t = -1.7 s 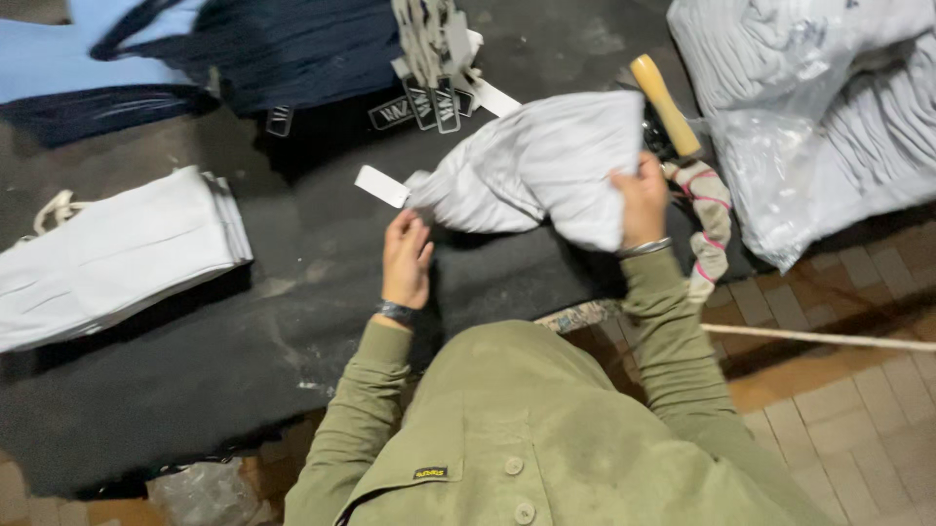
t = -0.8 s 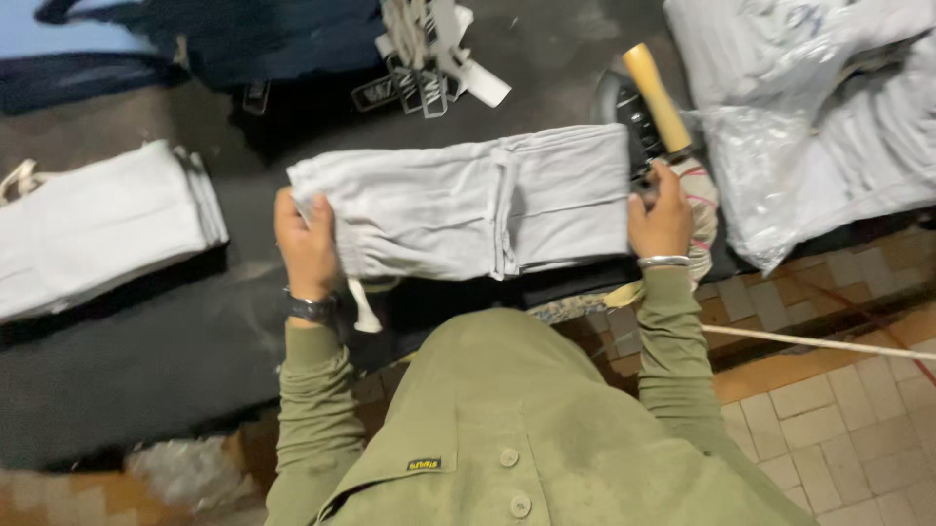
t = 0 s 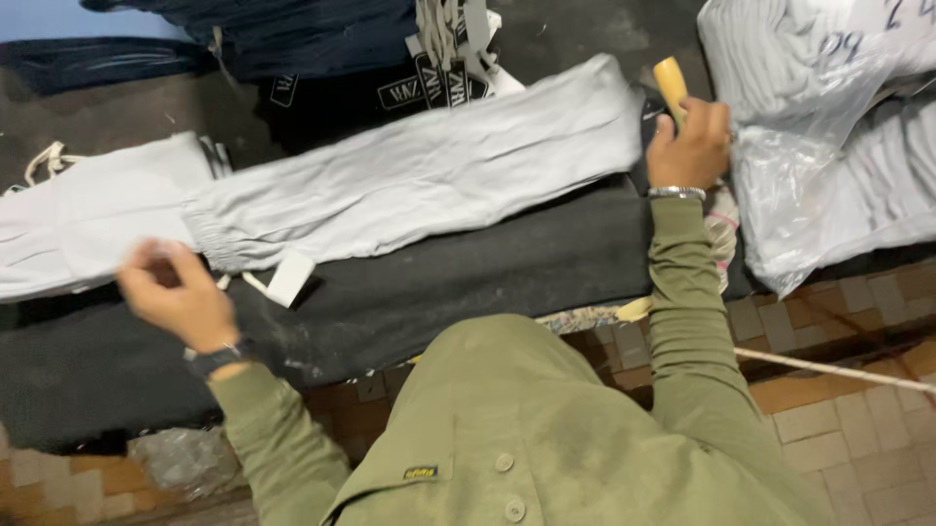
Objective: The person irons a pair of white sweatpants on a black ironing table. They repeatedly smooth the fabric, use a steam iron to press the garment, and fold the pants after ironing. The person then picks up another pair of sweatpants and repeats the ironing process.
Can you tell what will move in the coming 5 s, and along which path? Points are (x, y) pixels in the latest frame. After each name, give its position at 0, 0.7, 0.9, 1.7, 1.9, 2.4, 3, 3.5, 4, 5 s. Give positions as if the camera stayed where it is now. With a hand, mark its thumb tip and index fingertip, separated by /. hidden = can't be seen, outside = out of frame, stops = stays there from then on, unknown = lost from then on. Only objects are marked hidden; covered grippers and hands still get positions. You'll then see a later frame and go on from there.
white sweatpants: (424, 178) (403, 184) (398, 193) (408, 185) (410, 180) (393, 193) (409, 184) stops
steam iron with wooden handle: (665, 117) (672, 117) (663, 114) (648, 139) (648, 139) (648, 139) (645, 125) (686, 123) (645, 132) (772, 86)
plastic-wrapped bundle of folded white pants: (831, 124) (831, 124) (831, 124) outside outside outside outside stops
left hand: (180, 247)/(156, 246) (356, 253)/(350, 250) (355, 258)/(349, 255) (353, 250)/(350, 248) (360, 243)/(354, 238) (343, 277)/(335, 266) (349, 250)/(343, 265) (351, 262)/(347, 269) (351, 264)/(348, 271) (343, 273)/(341, 280)
right hand: (653, 122)/(680, 101) (655, 140)/(714, 78) (646, 143)/(705, 82) (735, 154)/(716, 121) (748, 129)/(737, 98) (832, 90)/(813, 75) (666, 128)/(679, 92) (708, 126)/(693, 99) (658, 139)/(642, 129) (781, 81)/(776, 59)

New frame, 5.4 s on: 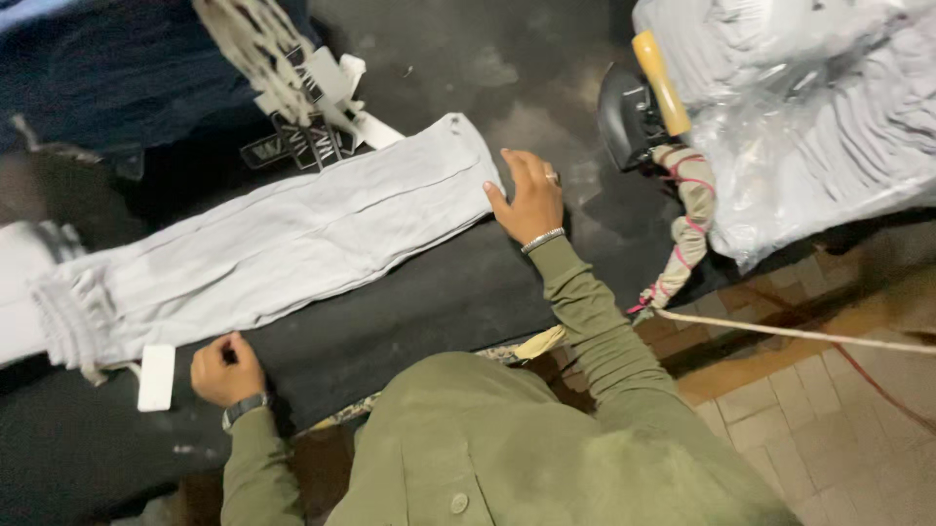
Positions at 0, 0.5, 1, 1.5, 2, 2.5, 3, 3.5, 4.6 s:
white sweatpants: (285, 245) (319, 239) (309, 249) (318, 239) (311, 244) (318, 244) (314, 263) (333, 262) (349, 219)
left hand: (236, 332)/(232, 339) (278, 317)/(261, 316) (281, 319)/(266, 320) (282, 318)/(267, 321) (274, 320)/(269, 317) (272, 317)/(256, 321) (279, 338)/(270, 342) (276, 337)/(269, 346) (307, 300)/(296, 297)
right hand: (493, 187)/(512, 155) (516, 200)/(547, 186) (505, 215)/(517, 213) (534, 188)/(548, 189) (533, 205)/(552, 199) (540, 202)/(554, 202) (541, 241)/(561, 240) (548, 241)/(567, 237) (560, 172)/(560, 161)

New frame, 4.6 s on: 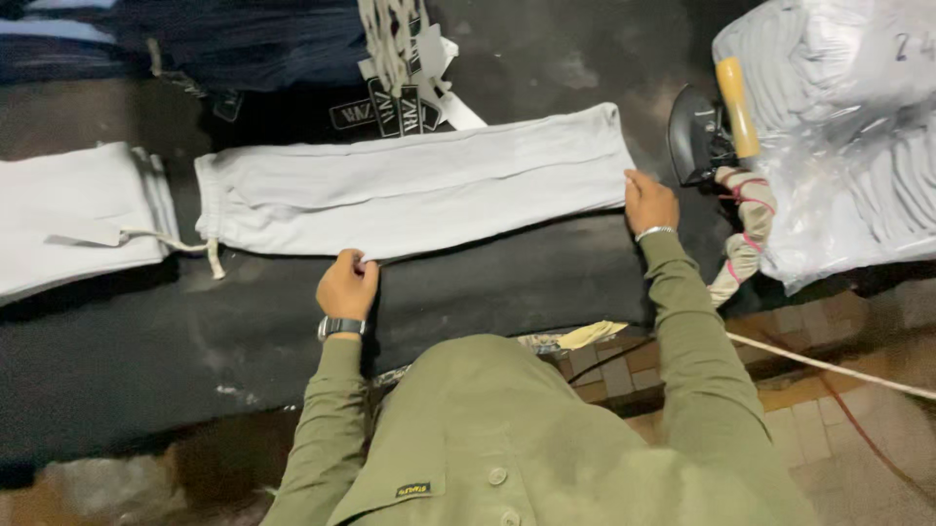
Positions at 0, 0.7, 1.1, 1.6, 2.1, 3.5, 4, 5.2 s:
white sweatpants: (417, 190) (408, 197) (405, 196) (386, 195) (383, 196) (389, 196) (389, 196) (389, 203)
steam iron with wooden handle: (711, 129) (711, 129) (705, 125) (629, 148) (601, 153) (459, 146) (492, 191) (413, 154)
left hand: (367, 259)/(357, 255) (370, 266)/(361, 263) (370, 265)/(361, 264) (374, 261)/(366, 261) (253, 239)/(214, 235) (298, 255)/(278, 252) (368, 268)/(361, 269) (231, 161)/(225, 152)
right hand: (626, 177)/(626, 167) (579, 154)/(603, 115) (704, 144)/(759, 113) (639, 150)/(666, 128) (607, 152)/(631, 135) (472, 150)/(480, 131) (509, 188)/(500, 172) (422, 164)/(434, 144)

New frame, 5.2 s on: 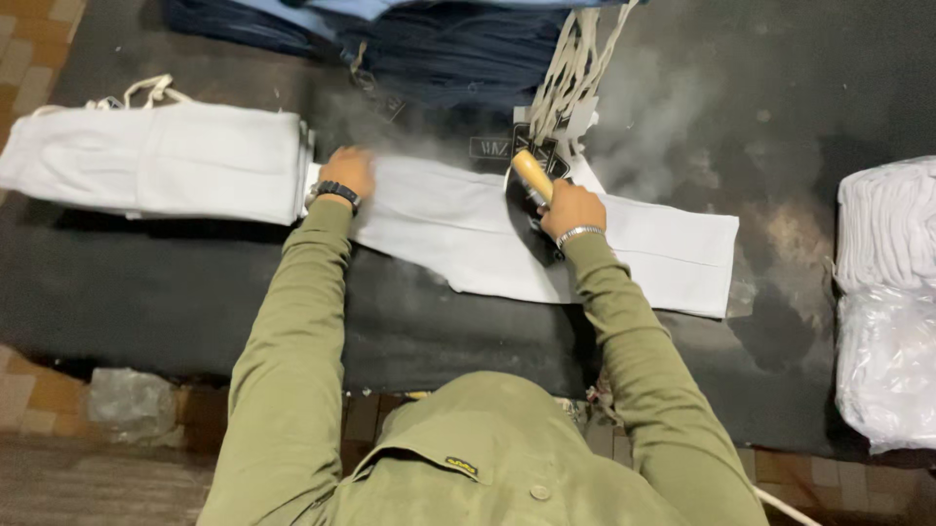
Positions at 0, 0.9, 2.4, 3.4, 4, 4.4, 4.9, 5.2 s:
white sweatpants: (494, 237) (512, 251) (507, 238) (510, 221) (509, 227) (520, 227) (511, 230) (493, 235)
steam iron with wooden handle: (535, 202) (475, 179) (736, 264) (772, 240) stops
left hand: (378, 160)/(374, 150) (342, 229)/(325, 214) (383, 187)/(380, 175) (358, 163)/(353, 158) (343, 253)/(340, 240) (323, 199)/(294, 192) (381, 244)/(375, 235) (402, 247)/(391, 239)
right hand: (541, 212)/(557, 199) (478, 183)/(490, 170) (756, 262)/(784, 259) (709, 225)/(714, 210) (714, 308)/(713, 300) (652, 256)/(669, 233) (666, 247)/(695, 213) (772, 240)/(806, 240)

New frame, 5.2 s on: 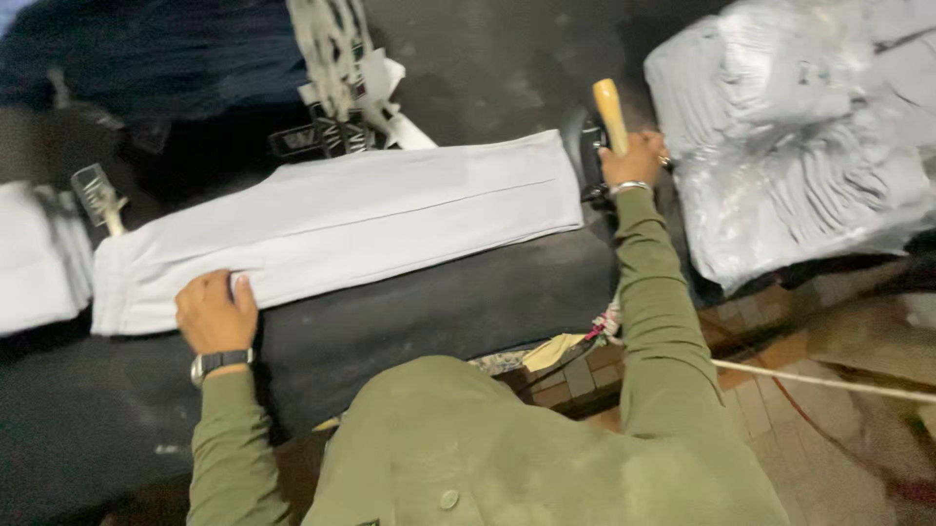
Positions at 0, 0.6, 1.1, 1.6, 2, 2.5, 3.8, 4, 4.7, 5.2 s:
white sweatpants: (351, 226) (349, 226) (352, 224) (346, 226) (342, 231) (337, 234) (331, 228) (339, 222) (349, 222) (363, 234)
steam iron with wooden handle: (597, 146) (610, 129) (610, 129) (610, 129) (610, 129) (610, 129) (537, 192) (560, 152) (454, 179) (327, 182)
left hand: (243, 281)/(227, 277) (258, 284)/(232, 275) (244, 279)/(228, 277) (247, 285)/(232, 278) (254, 286)/(225, 283) (263, 278)/(237, 276) (267, 277)/(239, 293) (266, 282)/(231, 288) (268, 277)/(238, 270) (248, 289)/(239, 276)
right hand: (595, 143)/(623, 133) (557, 177)/(577, 165) (564, 187)/(575, 195) (566, 195)/(574, 192) (516, 171)/(532, 125) (508, 182)/(519, 136) (552, 191)/(564, 171) (565, 160)/(587, 138) (461, 180)/(474, 164) (338, 186)/(347, 164)

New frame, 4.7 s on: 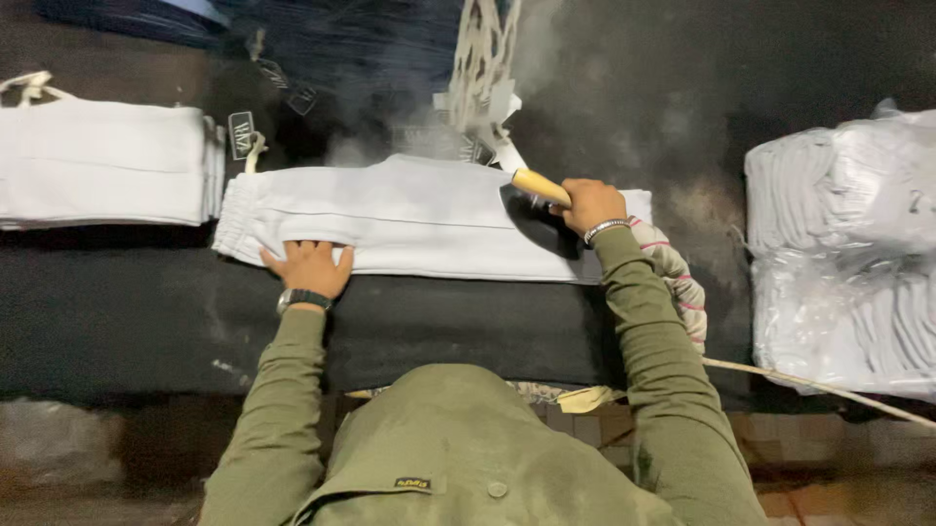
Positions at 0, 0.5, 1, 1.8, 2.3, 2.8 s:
white sweatpants: (431, 222) (439, 236) (417, 238) (443, 238) (459, 209) (460, 217)
steam iron with wooden handle: (544, 209) (431, 179) (417, 173) (422, 178) (324, 213) (345, 225)
left hand: (353, 247)/(329, 234) (335, 251)/(330, 238) (244, 244)/(215, 227) (223, 246)/(210, 235) (230, 232)/(217, 236) (222, 238)/(200, 241)
right hand: (551, 211)/(567, 201) (440, 185)/(454, 169) (432, 178)/(434, 168) (436, 171)/(446, 161) (343, 209)/(349, 193) (358, 226)/(362, 211)

